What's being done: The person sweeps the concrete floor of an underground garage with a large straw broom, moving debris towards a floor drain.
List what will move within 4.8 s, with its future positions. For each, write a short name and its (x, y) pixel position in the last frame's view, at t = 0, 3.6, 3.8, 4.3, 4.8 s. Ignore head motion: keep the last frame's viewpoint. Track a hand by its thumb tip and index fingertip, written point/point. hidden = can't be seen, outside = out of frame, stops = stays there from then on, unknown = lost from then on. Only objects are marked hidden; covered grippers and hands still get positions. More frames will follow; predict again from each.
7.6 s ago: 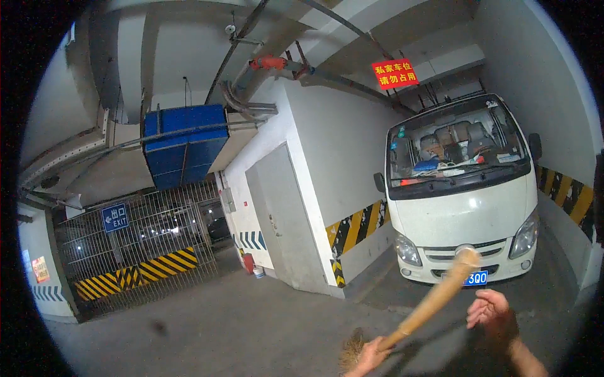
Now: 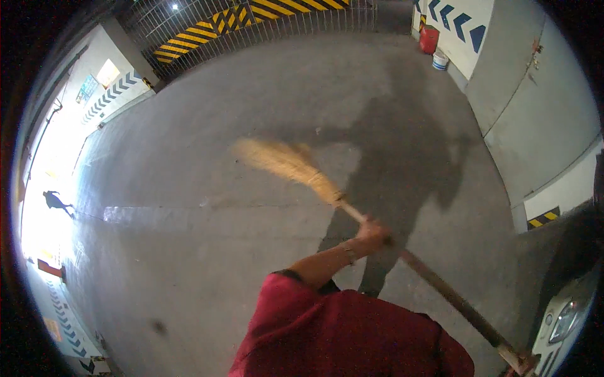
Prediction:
large straw broom with bamboo handle: (398, 250) (318, 48) (282, 67) (296, 41) (254, 53)
left hand: (384, 243)/(382, 241) (323, 63)/(324, 63) (283, 89)/(282, 90) (297, 50)/(298, 49) (259, 71)/(260, 71)

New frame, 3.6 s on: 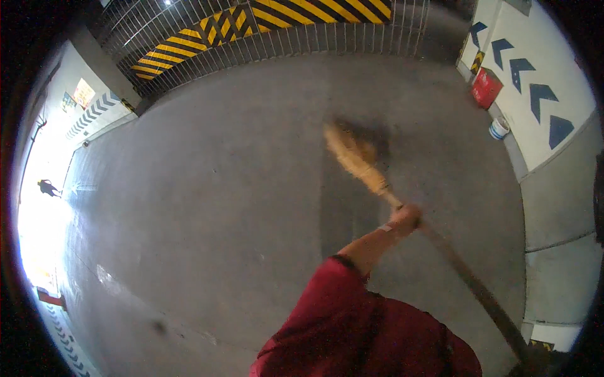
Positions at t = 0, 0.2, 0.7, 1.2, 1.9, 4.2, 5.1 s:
large straw broom with bamboo handle: (425, 229) (340, 240) (370, 162) (271, 160) (289, 79) (213, 56) (193, 50)
left hand: (411, 224)/(412, 221) (328, 240)/(326, 238) (362, 167)/(363, 162) (280, 179)/(281, 177) (303, 96)/(302, 92) (226, 67)/(227, 65) (203, 57)/(204, 57)
right hand: (546, 362)/(549, 351) (516, 307)/(514, 295) (543, 294)/(540, 279) (461, 154)/(443, 145) (425, 69)/(408, 67) (226, 4)/(226, 5) (209, 12)/(211, 11)

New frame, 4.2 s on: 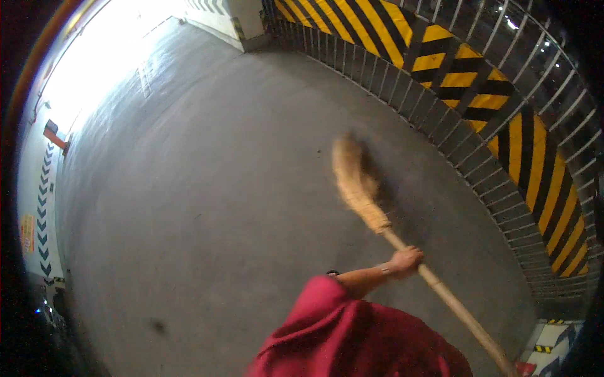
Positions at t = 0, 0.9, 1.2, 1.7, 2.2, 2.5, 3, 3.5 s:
large straw broom with bamboo handle: (424, 271) (405, 135) (330, 139) (371, 92) (307, 75) (286, 65) (343, 32) (317, 37)
left hand: (414, 266)/(420, 261) (401, 145)/(402, 142) (325, 161)/(327, 160) (367, 106)/(365, 103) (313, 99)/(314, 97) (289, 85)/(290, 84) (351, 52)/(352, 52) (318, 51)/(318, 49)

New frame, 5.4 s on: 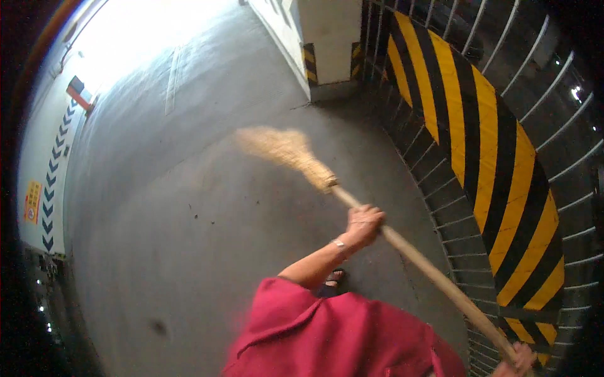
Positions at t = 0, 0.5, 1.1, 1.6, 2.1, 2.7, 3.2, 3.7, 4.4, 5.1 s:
large straw broom with bamboo handle: (389, 234) (360, 287) (392, 221) (253, 173) (289, 93) (261, 89) (236, 73) (209, 82) (190, 130) (166, 105)
left hand: (378, 227)/(380, 222) (355, 280)/(358, 273) (384, 207)/(384, 203) (268, 187)/(268, 184) (305, 109)/(305, 105) (264, 113)/(263, 110) (255, 92)/(255, 89) (203, 88)/(201, 86) (205, 145)/(198, 145) (169, 113)/(168, 113)
right hand: (530, 363)/(527, 363) (530, 371)/(527, 371) outside/(505, 375) (414, 197)/(428, 208) (470, 114)/(458, 119) (375, 55)/(380, 64) outside unknown

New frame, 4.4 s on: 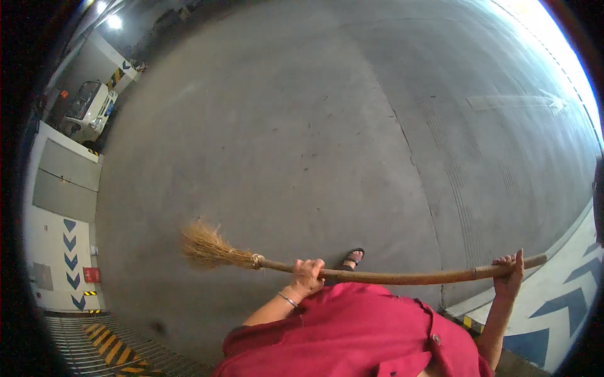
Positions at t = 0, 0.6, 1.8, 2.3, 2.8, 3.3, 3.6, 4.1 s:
large straw broom with bamboo handle: (330, 274) (427, 189) (385, 224) (323, 221) (368, 129) (227, 190) (247, 162) (287, 89)
left hand: (324, 275)/(324, 267) (419, 185)/(419, 184) (375, 227)/(374, 222) (322, 229)/(322, 225) (357, 131)/(357, 129) (240, 212)/(236, 207) (254, 172)/(252, 170) (278, 88)/(278, 89)
right hand: (524, 252)/(517, 262) (562, 328)/(558, 332) (548, 235)/(548, 239) (476, 186)/(480, 191) (541, 183)/(536, 191) (316, 107)/(323, 106) (339, 103)/(347, 100) (417, 77)/(413, 84)

